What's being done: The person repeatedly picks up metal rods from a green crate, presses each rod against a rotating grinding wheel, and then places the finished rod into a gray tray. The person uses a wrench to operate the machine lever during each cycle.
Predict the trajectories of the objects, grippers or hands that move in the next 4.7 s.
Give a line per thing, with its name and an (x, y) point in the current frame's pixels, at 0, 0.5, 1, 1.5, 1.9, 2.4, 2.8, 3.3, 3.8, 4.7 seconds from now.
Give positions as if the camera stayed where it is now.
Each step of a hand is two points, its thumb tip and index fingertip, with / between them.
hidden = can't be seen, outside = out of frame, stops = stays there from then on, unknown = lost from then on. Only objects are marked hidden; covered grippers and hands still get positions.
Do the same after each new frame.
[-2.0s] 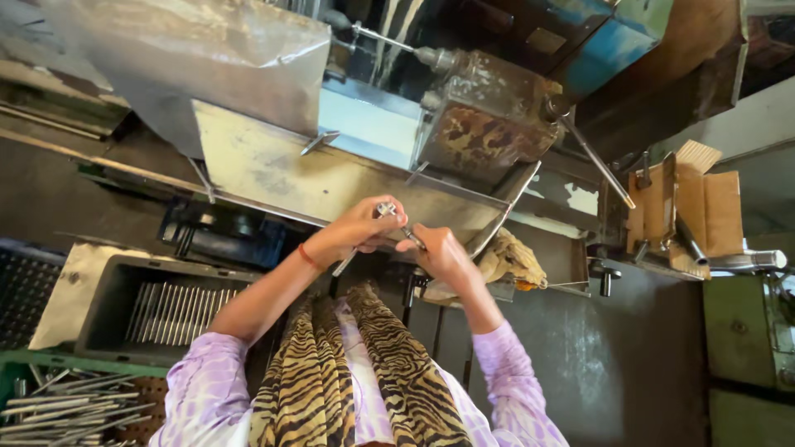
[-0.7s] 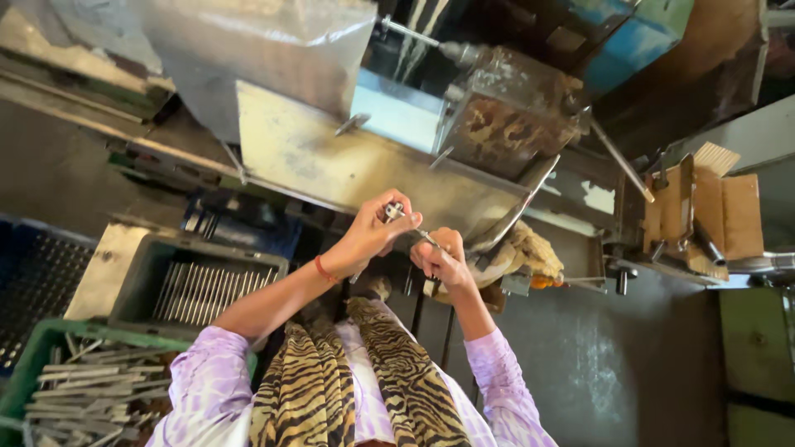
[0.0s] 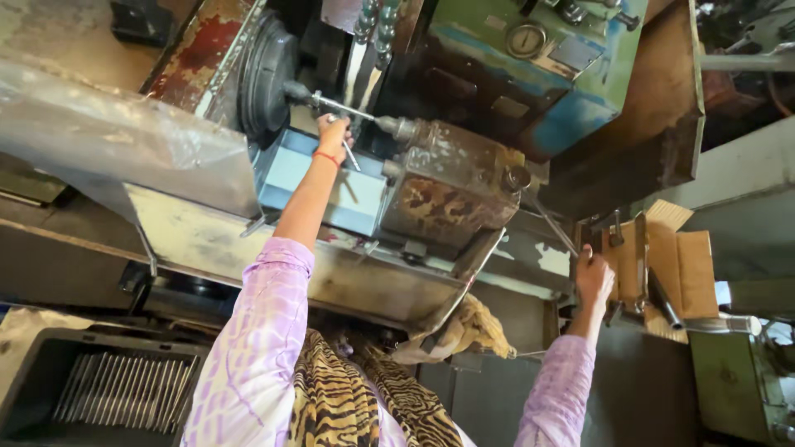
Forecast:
steel rod: (347, 148) (343, 135) (344, 109) (343, 106) (343, 107) (342, 117) (342, 117) (342, 117) hidden hidden
steel rod: (345, 108) (333, 123) (335, 114) (333, 112) (332, 113) (318, 148) (218, 281) (152, 360) (108, 432) (197, 402)
ring-shaped metal clamp with screw: (330, 119) (325, 107) (318, 99) (316, 96) (313, 97) (313, 105) (313, 105) hidden hidden hidden
ring-shaped metal clamp with screw: (317, 98) (313, 106) (306, 102) (305, 102) (302, 102) (320, 138) (223, 274) (155, 356) (123, 413) (254, 366)
left hand: (354, 106)/(337, 98) (346, 98)/(331, 95) (343, 95)/(318, 86) (343, 95)/(313, 82) (341, 94)/(314, 84) (338, 147)/(333, 160) (243, 272)/(224, 286) (169, 335)/(166, 364) (117, 402)/(116, 429) (197, 408)/(196, 403)
right hand: (584, 237)/(587, 256) (592, 243)/(588, 260) (590, 245)/(586, 260) (585, 254)/(581, 266) (570, 266)/(586, 256) (464, 359)/(461, 366) (441, 351)/(435, 344) (169, 363)/(177, 369) (154, 387)/(146, 391) (275, 378)/(278, 370)

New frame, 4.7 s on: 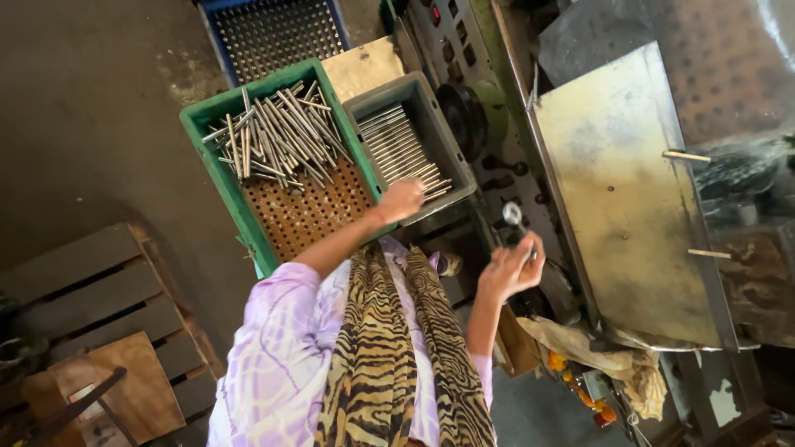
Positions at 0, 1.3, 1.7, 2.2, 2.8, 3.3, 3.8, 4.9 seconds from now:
steel rod: hidden (452, 213) (443, 239) (426, 241) (475, 261) (475, 267) (470, 259) (553, 195)
ring-shaped metal clamp with screw: (513, 215) (474, 207) (458, 240) (476, 233) (490, 260) (515, 258) (485, 256) (599, 193)
left hand: (425, 194)/(424, 190) (458, 215)/(473, 193) (459, 255)/(473, 234) (480, 244)/(477, 240) (498, 284)/(500, 267) (519, 279)/(524, 266) (495, 275)/(496, 266) (603, 208)/(600, 204)
right hand: (530, 240)/(529, 236) (493, 240)/(492, 229) (488, 251)/(472, 253) (477, 261)/(488, 262) (501, 303)/(501, 289) (527, 322)/(512, 324) (501, 304)/(488, 313) (670, 308)/(669, 317)

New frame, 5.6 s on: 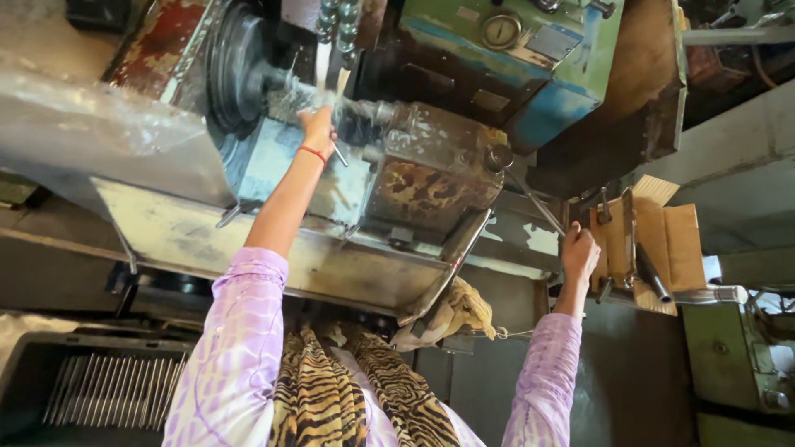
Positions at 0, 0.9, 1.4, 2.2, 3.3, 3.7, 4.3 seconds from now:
steel rod: (332, 144) (332, 135) (332, 134) (327, 131) (337, 99) (330, 105) (320, 95)
ring-shaped metal clamp with screw: (291, 84) (291, 84) (291, 84) (291, 84) (305, 81) (294, 92) (279, 96)
ring-shaped metal clamp with screw: (311, 114) hidden hidden hidden (317, 85) (307, 90) (295, 83)
left hand: (333, 96)/(317, 97) (329, 83)/(323, 87) (328, 83)/(320, 84) (322, 92)/(315, 83) (338, 78)/(318, 70) (324, 82)/(304, 77) (300, 72)/(291, 71)

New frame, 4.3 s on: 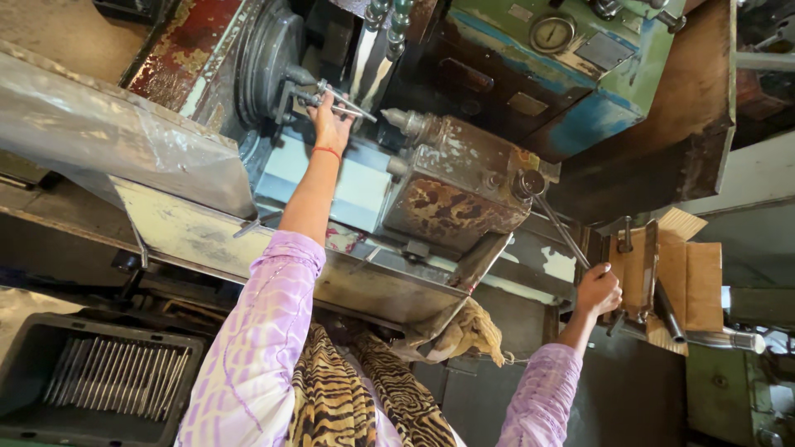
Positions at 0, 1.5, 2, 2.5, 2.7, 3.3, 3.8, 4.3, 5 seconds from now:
steel rod: (332, 108) (188, 306) (146, 375) (120, 421) (122, 424) outside outside outside (200, 382)
steel rod: (348, 103) (334, 118) hidden hidden hidden hidden hidden hidden hidden
ring-shaped metal clamp with screw: (306, 99) (186, 301) (105, 388) (72, 444) outside outside outside outside (135, 392)
ring-shaped metal clamp with screw: (323, 87) (294, 116) hidden hidden hidden hidden hidden hidden hidden
long metal lever: (565, 233) (566, 257) stops
flat metal snap gauge: hidden (371, 253) (236, 335) (146, 414) (130, 427) (156, 440) (167, 439) (185, 442) (237, 412)
left hand: (329, 77)/(320, 74) (208, 288)/(206, 298) (91, 361)/(90, 338) (97, 432)/(100, 420) (67, 418)/(69, 408) outside/(51, 439) outside outside (134, 354)/(142, 353)
right hand: (612, 255)/(601, 270) (414, 277)/(418, 274) (243, 331)/(240, 326) (122, 414)/(144, 425) (121, 425)/(139, 424) (148, 438)/(165, 433) (167, 425)/(185, 433) (180, 436)/(197, 435) (246, 399)/(250, 402)

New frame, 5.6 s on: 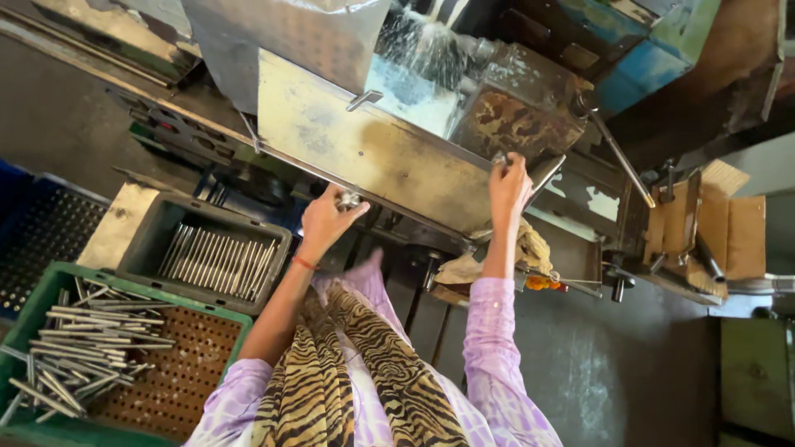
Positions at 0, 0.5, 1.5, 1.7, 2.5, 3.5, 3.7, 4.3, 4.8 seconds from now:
steel rod: (344, 202) (310, 204) (272, 246) (271, 256) (248, 272) stops
steel rod: hidden hidden hidden hidden (114, 358) (371, 279) (419, 287) (434, 273) (392, 211)
ring-shaped metal clamp with screw: (348, 200) (310, 203) (226, 199) (282, 220) (303, 292) (406, 267) (428, 266) (436, 260) (425, 188)
left hand: (364, 202)/(347, 195) (326, 185)/(320, 210) (262, 239)/(255, 241) (254, 266)/(251, 251) (146, 333)/(149, 325) (382, 272)/(382, 277) (418, 278)/(422, 260) (443, 274)/(444, 256) (435, 197)/(431, 198)
right hand: (497, 161)/(503, 159) (358, 200)/(351, 211) (255, 207)/(259, 201) (306, 228)/(310, 221) (320, 300)/(323, 293) (427, 286)/(427, 277) (453, 286)/(449, 277) (463, 259)/(447, 274) (438, 211)/(448, 214)

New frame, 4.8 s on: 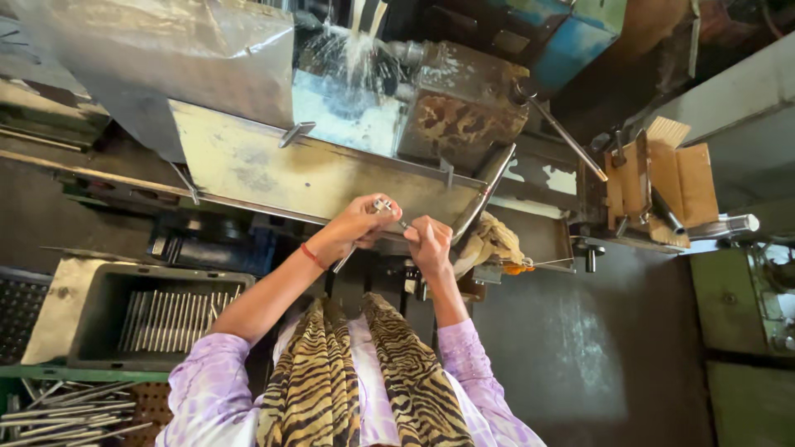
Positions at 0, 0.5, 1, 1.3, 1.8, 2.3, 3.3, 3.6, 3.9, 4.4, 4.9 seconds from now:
steel rod: hidden hidden (356, 28) (356, 28) (359, 30) (353, 47) (345, 33) (347, 37) (354, 30) (340, 164) (370, 200)
steel rod: (354, 246) (366, 200) (399, 143) (369, 73) (366, 65) (362, 64) (359, 33) stops
ring-shaped metal clamp with screw: (385, 207) (375, 195) (427, 111) (354, 45) (350, 42) (345, 40) (332, 25) stops
ring-shaped metal clamp with screw: hidden (326, 29) (326, 29) (326, 29) (326, 29) (329, 35) (314, 36) (315, 36) (328, 1) (338, 146) (343, 193)
flat metal snap gauge: (447, 171) (447, 171) (447, 171) (447, 171) (447, 171) (447, 171) (447, 171) (447, 171) (447, 171) (447, 171) (397, 204)
left hand: (397, 216)/(394, 216) (391, 199)/(383, 191) (437, 107)/(433, 107) (381, 29)/(366, 26) (366, 21)/(353, 18) (359, 19)/(346, 20) (352, 7)/(329, 7) (346, 1)/(331, 9) outside/(351, 11) (347, 137)/(346, 157) (339, 172)/(343, 163)
right hand: (404, 228)/(414, 229) (400, 213)/(402, 209) (459, 144)/(467, 154) (590, 134)/(602, 149) (598, 149)/(594, 166) (599, 152)/(594, 168) (592, 158)/(593, 175) (576, 188)/(592, 192) (487, 261)/(483, 265) (497, 196)/(505, 191) (393, 195)/(392, 194)

